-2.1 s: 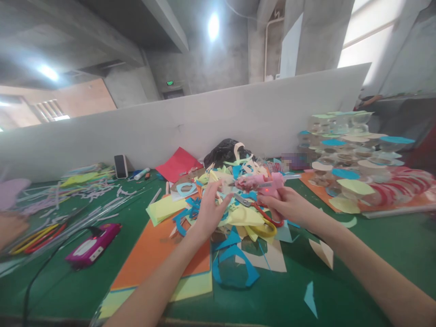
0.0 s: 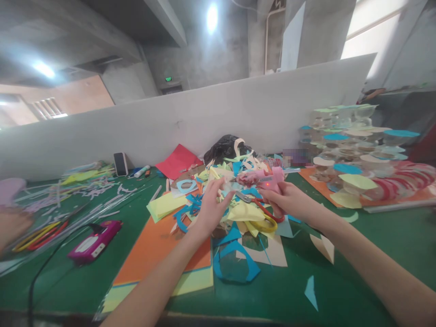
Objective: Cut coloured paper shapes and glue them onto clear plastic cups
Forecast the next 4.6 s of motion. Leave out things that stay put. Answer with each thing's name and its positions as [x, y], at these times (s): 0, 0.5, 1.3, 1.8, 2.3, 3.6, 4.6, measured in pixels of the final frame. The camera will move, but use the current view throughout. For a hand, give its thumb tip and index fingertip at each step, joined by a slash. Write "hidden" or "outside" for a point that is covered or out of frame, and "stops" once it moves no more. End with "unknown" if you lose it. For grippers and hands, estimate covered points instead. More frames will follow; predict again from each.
pink hot glue gun: [271, 183] [272, 182] [271, 182] [270, 184] [271, 184] hidden [298, 198]
clear plastic cup: [230, 188] [235, 188] [234, 187] [221, 180] [221, 179] [220, 181] [242, 195]
pale yellow paper piece: [244, 213] [244, 213] [244, 213] [244, 213] [244, 213] [244, 213] [261, 196]
left hand: [233, 191]/[228, 180] [236, 194]/[230, 184] [234, 193]/[228, 182] [224, 185]/[217, 178] [224, 185]/[218, 178] [223, 185]/[217, 178] [247, 205]/[244, 190]
right hand: [257, 191]/[273, 202] [257, 188]/[273, 201] [257, 189]/[271, 201] [257, 192]/[272, 201] [258, 191]/[271, 199] [268, 194]/[264, 190] [268, 185]/[267, 190]

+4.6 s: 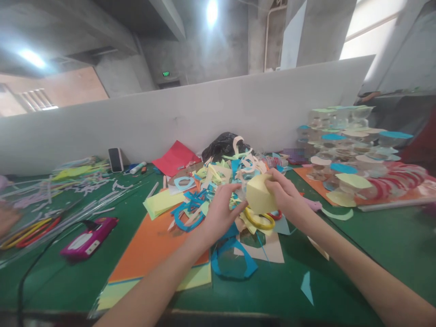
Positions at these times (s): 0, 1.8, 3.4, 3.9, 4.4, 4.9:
pale yellow paper piece: [260, 193] [249, 192] [254, 194] stops
left hand: [245, 202]/[243, 188] [242, 202]/[241, 187] [251, 204]/[249, 189] [251, 204]/[252, 187] stops

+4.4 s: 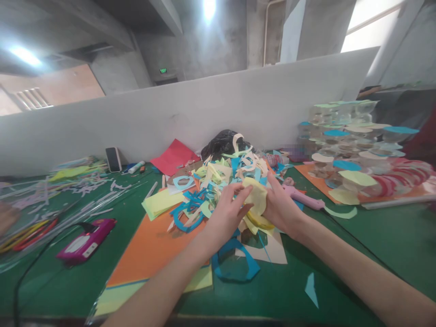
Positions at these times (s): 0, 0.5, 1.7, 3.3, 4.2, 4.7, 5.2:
pale yellow paper piece: [255, 195] [254, 194] [246, 186] hidden [210, 171] [211, 172] [217, 174]
scissors with yellow and red handles: [259, 219] [259, 219] [259, 219] [253, 205] [266, 186] [273, 182] [260, 200]
left hand: [249, 203]/[254, 187] [247, 203]/[254, 189] [243, 197]/[242, 186] unknown

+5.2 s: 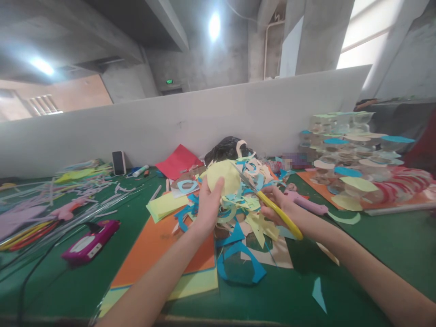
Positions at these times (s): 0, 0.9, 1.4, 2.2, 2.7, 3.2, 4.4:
left hand: [222, 177]/[217, 168] [222, 179]/[222, 171] [226, 179]/[226, 173] [229, 181]/[230, 175] [229, 181]/[229, 174] [230, 181]/[232, 176] [228, 179]/[228, 175]

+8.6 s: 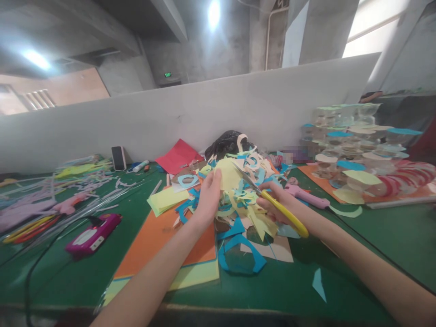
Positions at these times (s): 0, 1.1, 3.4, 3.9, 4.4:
left hand: [222, 170]/[227, 171] [226, 172]/[226, 170] [228, 173]/[223, 173] [230, 174]/[226, 173] [233, 175]/[229, 173]
right hand: [252, 204]/[258, 195] [257, 199]/[258, 193] [252, 199]/[255, 190] [255, 202]/[256, 184] unknown

